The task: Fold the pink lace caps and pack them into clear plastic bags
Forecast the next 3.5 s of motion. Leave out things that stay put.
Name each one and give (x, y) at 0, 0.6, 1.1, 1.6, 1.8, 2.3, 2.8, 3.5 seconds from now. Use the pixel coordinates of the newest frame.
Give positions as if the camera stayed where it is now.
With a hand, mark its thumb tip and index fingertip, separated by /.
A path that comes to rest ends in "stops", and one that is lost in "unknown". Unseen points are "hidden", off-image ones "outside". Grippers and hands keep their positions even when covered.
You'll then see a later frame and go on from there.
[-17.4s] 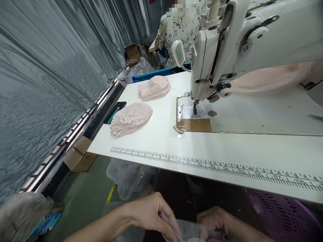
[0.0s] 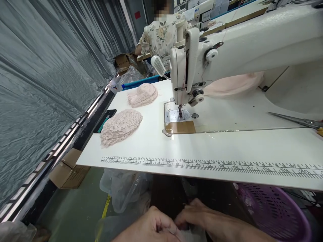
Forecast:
clear plastic bag with pink lace cap: (187, 237) (178, 229) (188, 237) (189, 237) (187, 236) (182, 236) (184, 240) (184, 239)
left hand: outside outside/(178, 229) outside outside outside/(177, 241) outside/(174, 241) outside outside

